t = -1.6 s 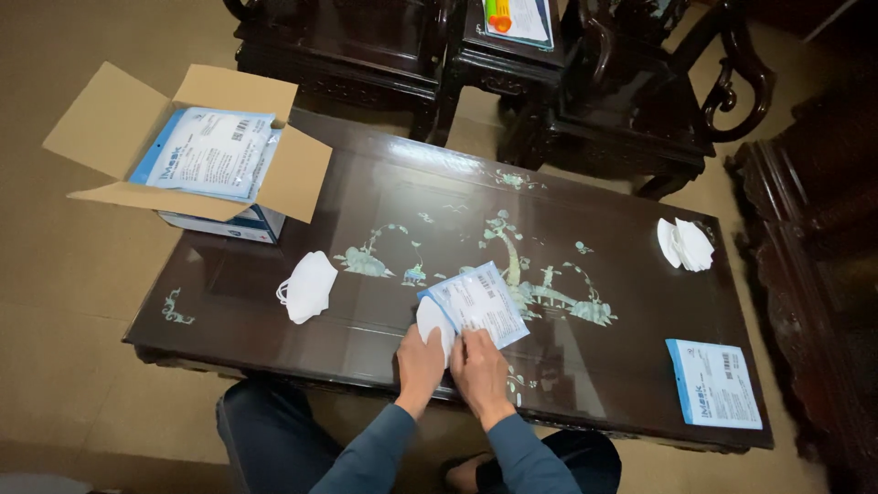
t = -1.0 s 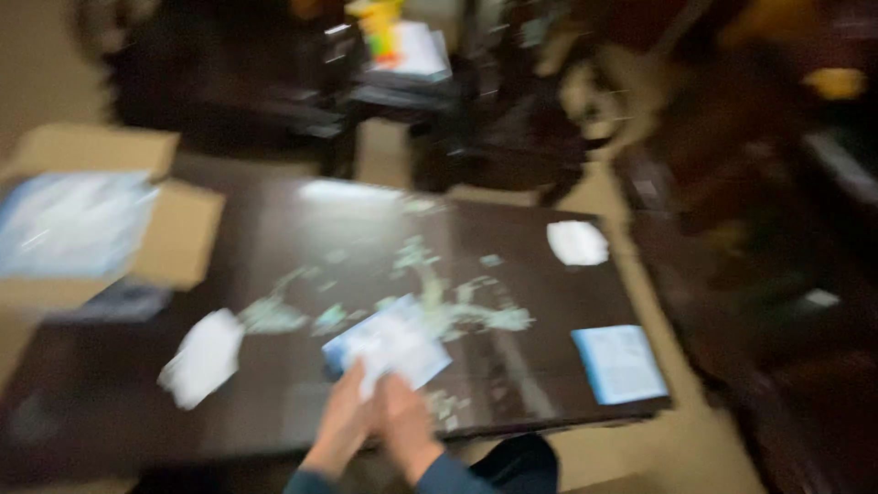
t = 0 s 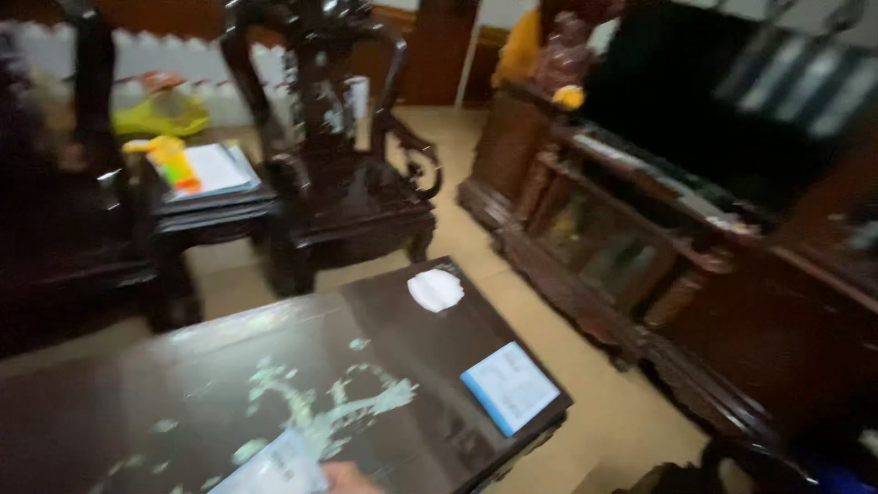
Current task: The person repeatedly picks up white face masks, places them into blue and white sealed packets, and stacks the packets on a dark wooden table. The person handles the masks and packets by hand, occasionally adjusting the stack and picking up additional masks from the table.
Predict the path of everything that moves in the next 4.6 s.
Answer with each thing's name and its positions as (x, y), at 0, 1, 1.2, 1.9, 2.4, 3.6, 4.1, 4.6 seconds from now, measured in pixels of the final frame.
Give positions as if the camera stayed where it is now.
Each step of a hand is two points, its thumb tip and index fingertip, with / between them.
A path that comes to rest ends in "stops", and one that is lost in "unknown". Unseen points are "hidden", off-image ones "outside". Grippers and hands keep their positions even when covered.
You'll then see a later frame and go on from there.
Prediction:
blue and white mask packet: (274, 472) outside outside outside (272, 477) hidden hidden (291, 431)
left hand: (310, 465)/(313, 473) outside outside outside outside/(174, 491) unknown
right hand: (316, 481)/(321, 464) outside/(292, 484) outside/(293, 487) outside outside/(282, 491) unknown

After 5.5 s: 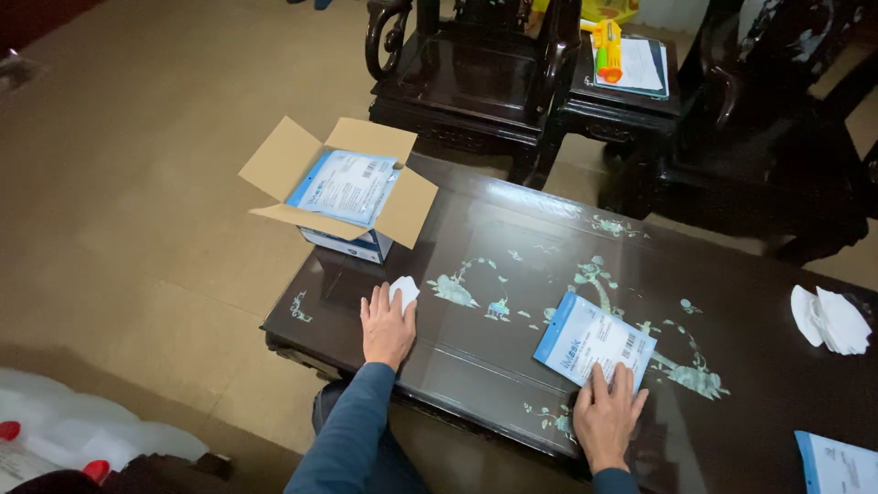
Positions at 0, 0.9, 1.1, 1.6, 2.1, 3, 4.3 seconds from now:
white folded face mask: (402, 295) (492, 353) (539, 392) (539, 408) (539, 404) (538, 392) (537, 372)
left hand: (412, 305)/(399, 290) (476, 345)/(481, 344) (531, 379)/(532, 363) (530, 393)/(542, 381) (530, 394)/(525, 373) (532, 375)/(535, 371) (539, 356)/(540, 361)
right hand: (589, 386)/(593, 370) (583, 380)/(590, 367) (562, 398)/(566, 369) (552, 391)/(551, 400) (549, 395)/(549, 395) (547, 394)/(547, 393) (571, 380)/(574, 378)

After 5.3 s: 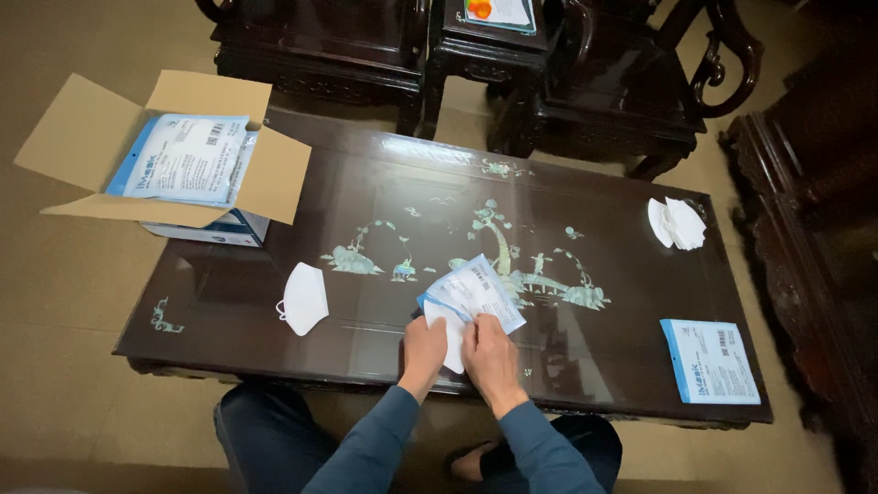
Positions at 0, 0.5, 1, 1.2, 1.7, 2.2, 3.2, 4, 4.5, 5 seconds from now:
blue and white mask packet: (472, 299) (474, 303) (471, 317) (462, 318) (463, 332) (457, 330) (461, 313) (454, 325) (472, 304) (476, 287)
left hand: (445, 321)/(444, 329) (455, 320)/(453, 326) (438, 295)/(474, 301) (457, 310)/(459, 327) (457, 320)/(447, 323) (447, 325)/(435, 339) (449, 319)/(447, 309) (436, 313)/(433, 307) (429, 303)/(417, 275) (428, 303)/(416, 286)
right hand: (471, 328)/(474, 328) (465, 336)/(466, 341) (461, 344)/(465, 356) (444, 356)/(448, 360) (485, 334)/(486, 329) (475, 339)/(480, 329) (506, 322)/(468, 322) (477, 361)/(503, 312) (471, 329)/(494, 295) (464, 316)/(483, 286)

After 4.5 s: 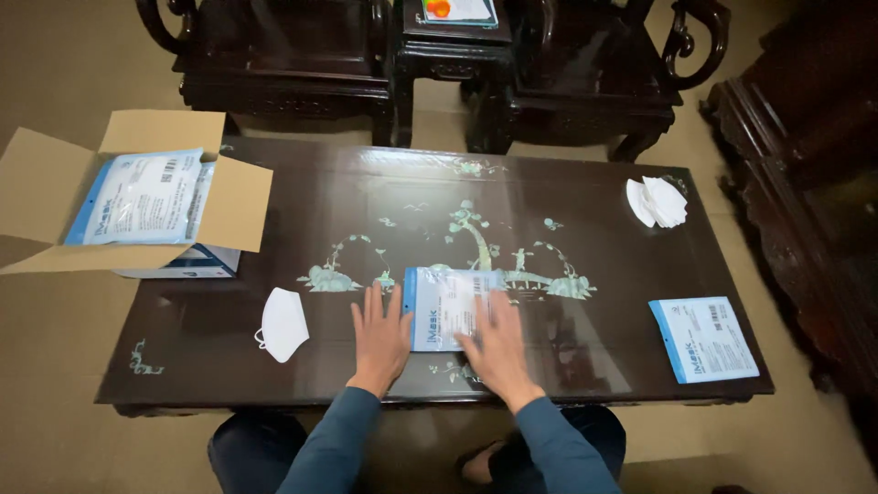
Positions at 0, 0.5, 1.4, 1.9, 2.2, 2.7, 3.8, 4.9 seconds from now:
blue and white mask packet: (454, 310) (457, 292) (475, 299) stops
white folded face mask: (284, 324) (284, 324) (284, 324) (285, 318) (286, 323) (373, 354) (434, 328) (414, 351)
left hand: (410, 315)/(395, 288) (409, 315)/(397, 299) (387, 313)/(380, 303) (288, 320)/(256, 314) (289, 321)/(269, 316) (372, 347)/(371, 343) (422, 339)/(426, 335) (415, 335)/(413, 337)
right hand: (456, 336)/(475, 299) (448, 323)/(465, 290) (474, 330)/(477, 307) (478, 327)/(481, 307) (478, 328)/(482, 307) (470, 332)/(489, 300) (449, 342)/(448, 336) (437, 301)/(460, 284)

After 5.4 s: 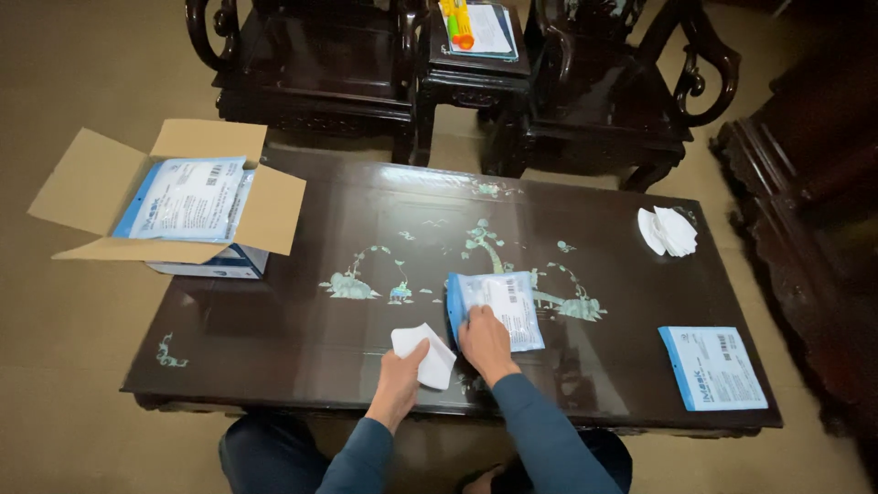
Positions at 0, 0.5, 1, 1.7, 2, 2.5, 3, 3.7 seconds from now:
blue and white mask packet: (494, 312) (487, 308) (475, 326) (464, 344) (467, 349) (467, 351) (441, 331) (483, 321)
white folded face mask: (425, 355) (452, 348) (440, 345) hidden hidden hidden hidden hidden
left hand: (425, 339)/(427, 341) (459, 337)/(453, 337) (451, 336)/(450, 335) (467, 335)/(459, 354) (459, 344)/(459, 340) (452, 344)/(408, 323) (439, 349)/(432, 316) (420, 312)/(396, 286)
right hand: (467, 321)/(471, 324) (481, 330)/(482, 330) (465, 347)/(464, 345) (448, 373)/(452, 371) (503, 348)/(516, 327) (487, 359)/(486, 348) (448, 355)/(457, 324) (481, 351)/(478, 333)

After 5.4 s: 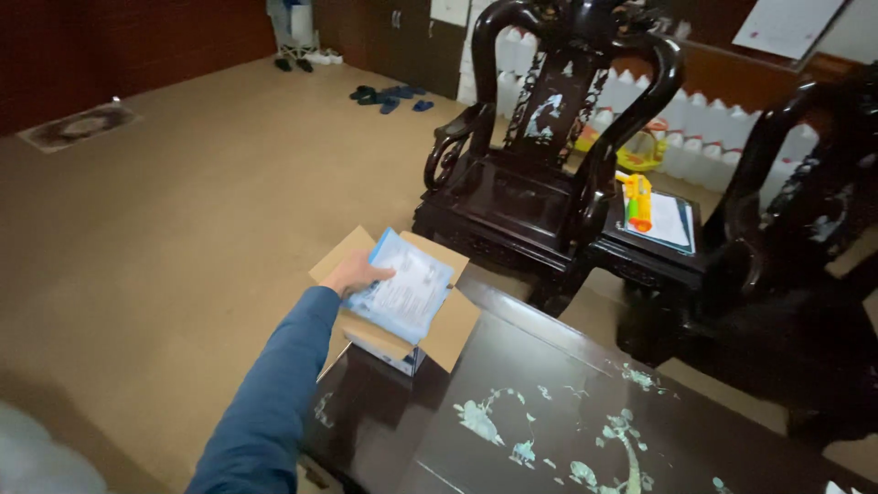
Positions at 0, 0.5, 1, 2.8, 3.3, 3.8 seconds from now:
blue and white mask packet: (401, 284) (395, 293) (399, 296) hidden hidden (454, 298)
stack of white face masks: (837, 489) (837, 489) (837, 489) (837, 489) outside outside
left hand: (398, 276)/(383, 270) (434, 305)/(429, 280) (431, 315)/(425, 288) unknown

